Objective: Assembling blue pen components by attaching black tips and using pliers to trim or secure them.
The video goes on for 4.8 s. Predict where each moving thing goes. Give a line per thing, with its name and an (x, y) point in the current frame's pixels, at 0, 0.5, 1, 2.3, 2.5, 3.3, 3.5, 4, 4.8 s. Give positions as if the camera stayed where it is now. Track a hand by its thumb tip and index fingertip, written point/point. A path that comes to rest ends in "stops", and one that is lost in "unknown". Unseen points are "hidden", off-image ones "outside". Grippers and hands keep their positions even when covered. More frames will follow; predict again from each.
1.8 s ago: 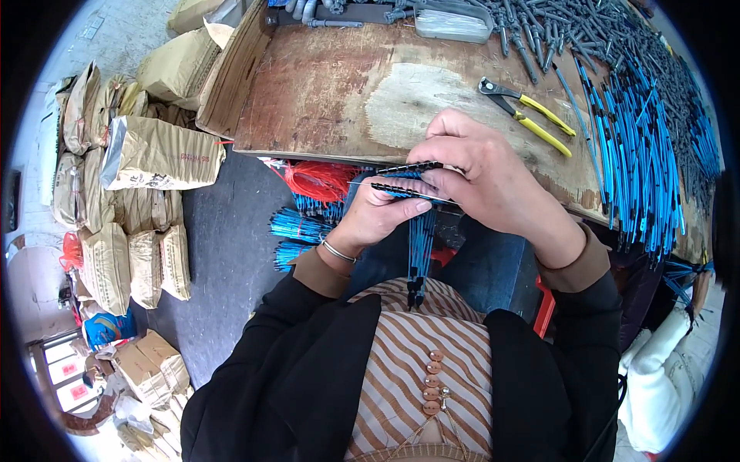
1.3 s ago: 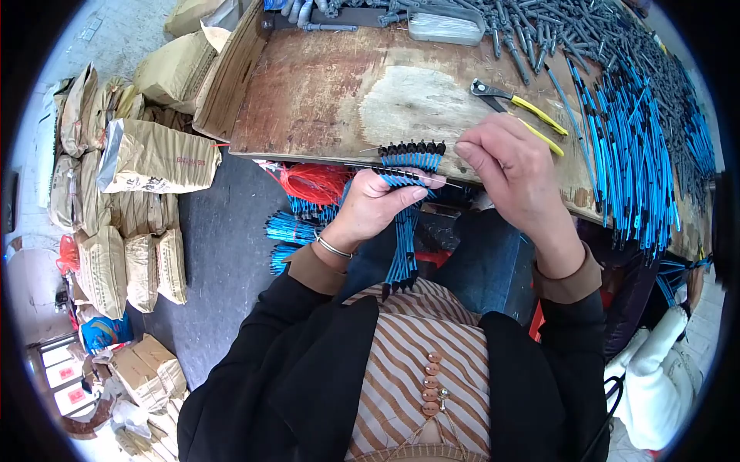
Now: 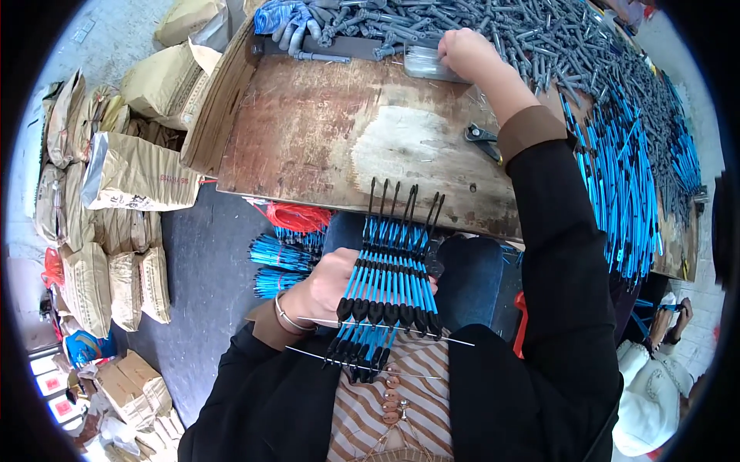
thin metal wire: hidden hidden hidden (457, 182) (451, 178) (448, 174) (444, 172) hidden hidden
left hand: (401, 310)/(419, 296) (390, 309)/(401, 296) (402, 299)/(404, 293) (390, 296)/(395, 287) (388, 300)/(394, 291) (386, 303)/(395, 292) (379, 310)/(389, 298) (387, 304)/(392, 293) (395, 300)/(393, 295)
right hand: (450, 54)/(448, 55) (475, 117)/(467, 112) (490, 216)/(481, 205) (473, 192)/(465, 184) (470, 184)/(460, 177) (463, 180)/(455, 174) (458, 179)/(449, 172) (457, 179)/(445, 179) (462, 183)/(452, 182)

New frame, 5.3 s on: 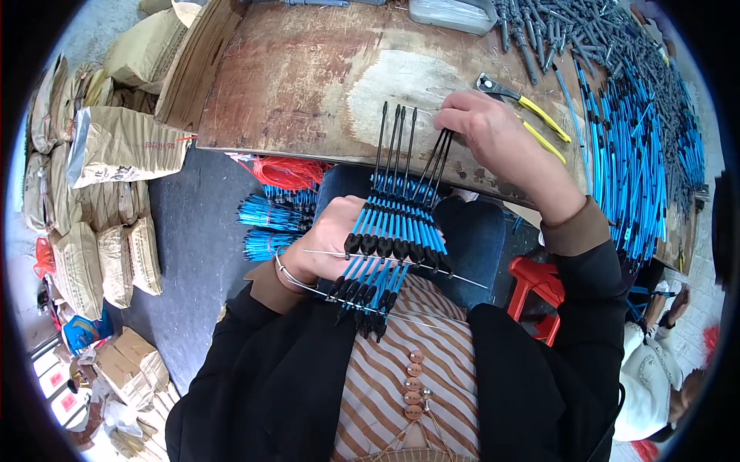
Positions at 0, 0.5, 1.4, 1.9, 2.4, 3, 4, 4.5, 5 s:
bundle of blue and black ribs: (398, 213) (397, 213) (399, 212) (397, 207) (395, 206) (394, 207) (393, 205) (388, 201) (403, 255)
thin metal wire: (430, 112) (423, 111) (426, 110) (422, 108) (411, 105) (397, 101) (404, 100) (396, 97) hidden
left hand: (393, 255)/(398, 251) (396, 258)/(402, 248) (398, 252)/(402, 247) (400, 247)/(405, 242) (391, 246)/(393, 240) (398, 248)/(395, 245) (396, 243)/(394, 243) (393, 237)/(391, 237) (396, 290)/(413, 289)
right hand: (458, 128)/(449, 126) (464, 129)/(447, 126) (458, 125)/(446, 123) (456, 120)/(441, 120) (447, 116)/(429, 114) (434, 119)/(407, 113) (435, 117)/(422, 114) (424, 114)/(407, 108) (428, 155)/(404, 146)

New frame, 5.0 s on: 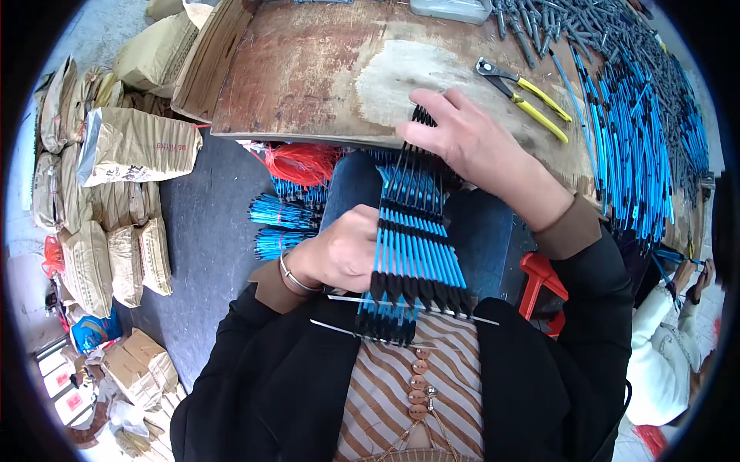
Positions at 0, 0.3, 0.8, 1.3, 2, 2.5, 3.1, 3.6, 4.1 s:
bundle of blue and black ribs: (413, 229) (435, 290) (427, 236) (432, 246) (426, 242) (427, 225) (431, 215) (439, 213) (438, 216)
left hand: (406, 264)/(423, 261) (425, 321)/(437, 320) (444, 249)/(455, 241) (442, 259)/(449, 233) (416, 220)/(425, 202) (379, 212)/(388, 164) outside outside outside
right hand: (434, 134)/(410, 125) (438, 227)/(423, 220) (447, 247)/(436, 225) (419, 245)/(446, 209) (404, 233)/(430, 213) (413, 219)/(427, 206) (414, 213)/(429, 204) (423, 211)/(438, 203) (421, 212)/(438, 203)

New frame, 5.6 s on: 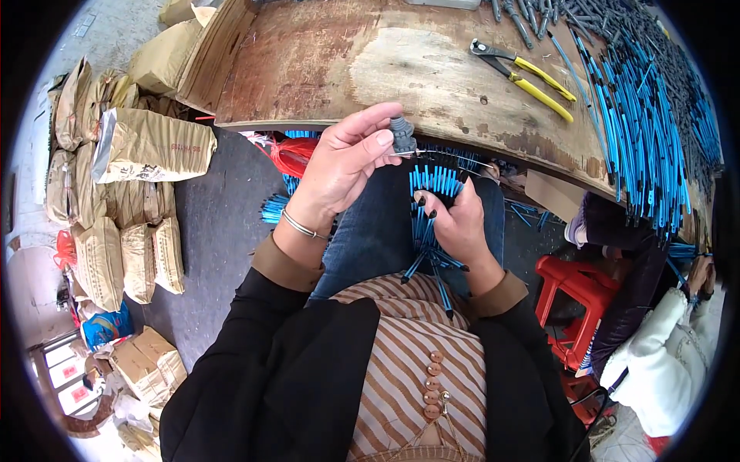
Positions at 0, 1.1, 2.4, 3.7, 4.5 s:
bundle of blue and black ribs: (432, 208) (429, 207) (419, 208) (402, 224) (405, 204)
gray notched plastic hub: (402, 136) (405, 135) (395, 146) (366, 172) (386, 122)
left hand: (385, 137)/(396, 107) (412, 165)/(400, 114) (399, 177)/(391, 134) (364, 188)/(374, 138) (389, 141)/(383, 129)
right hand: (426, 197)/(432, 183) (419, 193)/(434, 179) (409, 195)/(424, 179) (392, 192)/(406, 198) (400, 161)/(414, 172)

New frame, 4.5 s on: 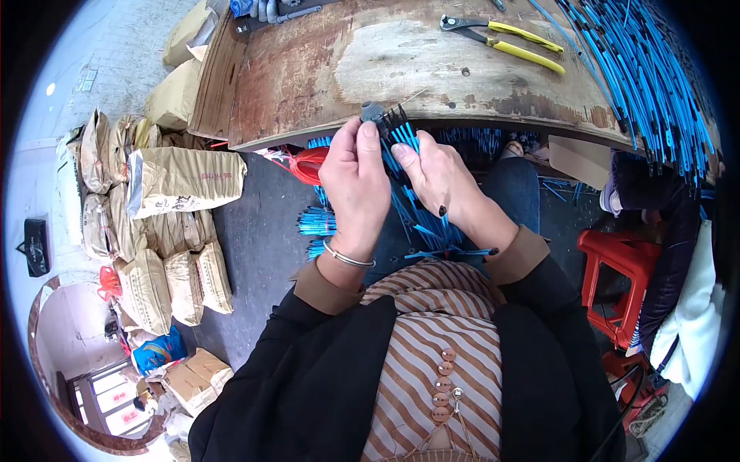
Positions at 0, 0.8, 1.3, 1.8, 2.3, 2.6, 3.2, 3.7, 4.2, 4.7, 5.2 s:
bundle of blue and black ribs: (410, 191) (395, 205) (395, 203) (394, 202) (387, 209) (389, 217) (390, 217) (391, 215) (369, 200) (380, 214) (376, 222)
gray notched plastic hub: (373, 115) (350, 159) (362, 145) (366, 141) (350, 166) (342, 176) (343, 159) (338, 177) (320, 162) (328, 179) (328, 180)
left hand: (380, 132)/(373, 122) (355, 173)/(343, 142) (372, 170)/(359, 141) (382, 161)/(369, 137) (365, 181)/(360, 151) (354, 190)/(363, 165) (374, 171)/(358, 143) (374, 196)/(361, 155) (359, 161)/(349, 144) (363, 176)/(359, 168) (358, 178)/(355, 178)
right hand: (397, 150)/(418, 159) (387, 183)/(401, 175) (393, 180)/(402, 150) (401, 176)/(415, 144) (389, 192)/(395, 181) (385, 193)/(394, 188) (383, 187)/(384, 176) (395, 197)/(393, 191) (375, 194)/(369, 185) (392, 196)/(385, 182) (394, 199)/(389, 184)

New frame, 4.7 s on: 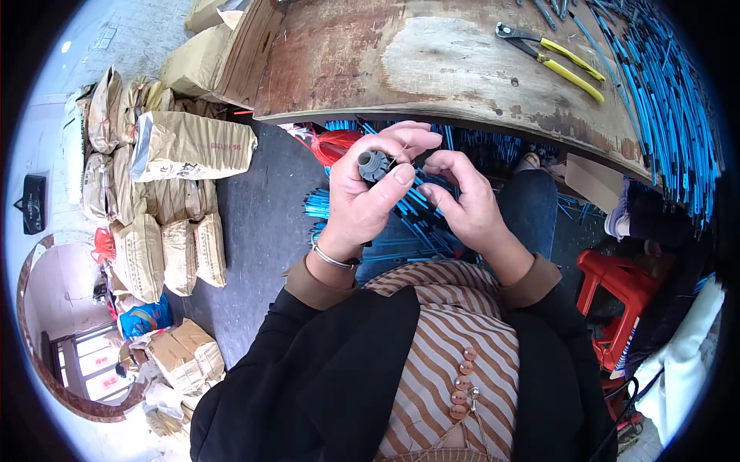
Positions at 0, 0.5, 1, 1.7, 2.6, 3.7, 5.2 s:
bundle of blue and black ribs: (416, 208) (411, 215) (443, 208) (443, 213) (435, 226) (434, 229) (441, 240)
gray notched plastic hub: (372, 165) (372, 165) (405, 155) (438, 161) (436, 161) (445, 166) (443, 188)
yellow-handled pliers: (541, 51) (541, 51) (541, 51) (548, 168) (516, 175) (526, 192) (530, 219)
left hand: (409, 167)/(407, 159) (405, 169)/(401, 168) (449, 168)/(446, 157) (478, 213)/(470, 158) (489, 202)/(463, 161) (487, 207)/(478, 157) (485, 238)/(485, 201)
right hand: (426, 191)/(421, 176) (428, 194)/(426, 179) (573, 77)/(584, 52) (521, 211)/(531, 135) (549, 192)/(522, 151) (572, 213)/(550, 168) (561, 277)/(536, 213)

